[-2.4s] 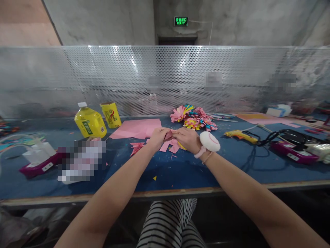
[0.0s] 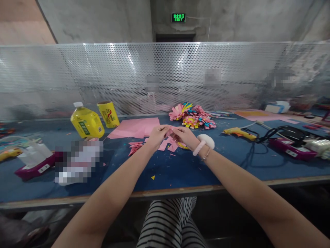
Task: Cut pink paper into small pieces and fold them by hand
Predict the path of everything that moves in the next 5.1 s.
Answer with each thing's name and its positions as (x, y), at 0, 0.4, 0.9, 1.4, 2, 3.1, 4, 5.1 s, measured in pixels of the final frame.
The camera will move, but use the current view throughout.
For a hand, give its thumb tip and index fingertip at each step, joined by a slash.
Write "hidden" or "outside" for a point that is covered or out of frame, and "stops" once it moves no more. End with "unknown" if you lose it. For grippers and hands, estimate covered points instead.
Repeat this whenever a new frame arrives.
left hand: (171, 127)/(172, 132) (171, 127)/(169, 132) (170, 125)/(165, 133) (173, 129)/(173, 131) (173, 128)/(171, 133) (173, 131)/(168, 131) (180, 135)/(176, 135) (177, 135)/(174, 134)
right hand: (171, 130)/(173, 134) (170, 132)/(173, 135) (169, 134)/(172, 137) (171, 134)/(173, 137) (172, 133)/(176, 138) (176, 130)/(173, 128) (177, 127)/(180, 130) (176, 125)/(178, 127)

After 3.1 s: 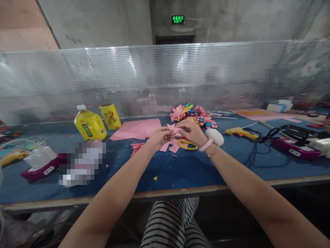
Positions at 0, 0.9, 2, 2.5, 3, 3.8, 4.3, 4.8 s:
left hand: (174, 132)/(170, 132) (181, 136)/(178, 136) (179, 135)/(176, 134) (176, 135)/(174, 134) (177, 134)/(175, 134) (178, 135)/(174, 138) (181, 137)/(177, 140) (180, 134)/(176, 139)
right hand: (178, 131)/(175, 128) (179, 128)/(181, 131) (177, 126)/(179, 128) (175, 128)/(176, 131) (174, 129)/(175, 134) (179, 125)/(184, 133) stops

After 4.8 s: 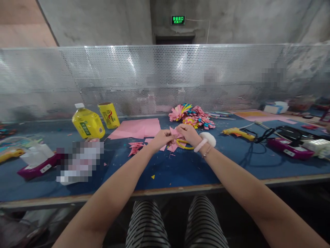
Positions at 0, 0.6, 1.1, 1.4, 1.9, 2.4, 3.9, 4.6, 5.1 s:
left hand: (178, 134)/(174, 139) (171, 131)/(171, 128) (172, 131)/(169, 130) (173, 130)/(170, 131) (169, 125)/(170, 131) (171, 128)/(168, 126) (175, 132)/(170, 133) (174, 131)/(171, 132) (173, 130)/(172, 130)
right hand: (176, 128)/(180, 133) (177, 127)/(175, 125) (177, 131)/(175, 126) (177, 130)/(175, 127) (179, 129)/(175, 127) (178, 129)/(179, 128) (177, 131)/(177, 129) (177, 131)/(176, 131) (176, 130)/(174, 131)

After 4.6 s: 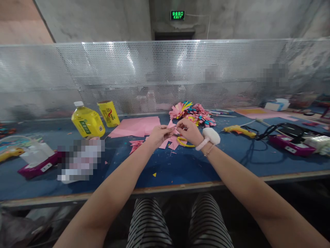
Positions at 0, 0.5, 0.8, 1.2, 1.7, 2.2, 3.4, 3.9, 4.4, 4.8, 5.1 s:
left hand: (175, 128)/(172, 130) (174, 127)/(173, 128) (174, 127)/(173, 127) (172, 125)/(172, 125) (173, 124)/(171, 126) (178, 128)/(175, 131) (175, 123)/(173, 129) (173, 127)/(172, 126) (173, 127)/(172, 123) (174, 127)/(170, 127) (174, 128)/(171, 126)

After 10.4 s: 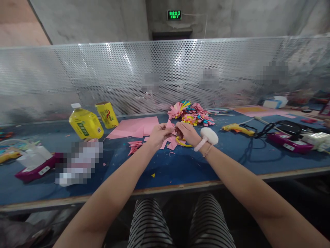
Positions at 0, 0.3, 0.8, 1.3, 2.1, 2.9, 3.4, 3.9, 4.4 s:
right hand: (176, 123)/(178, 132) (176, 126)/(179, 133) (174, 127)/(179, 134) (177, 127)/(173, 128) (174, 130)/(174, 130) (175, 127)/(174, 128) (174, 128)/(173, 126) (175, 126)/(174, 127) (176, 126)/(175, 124)

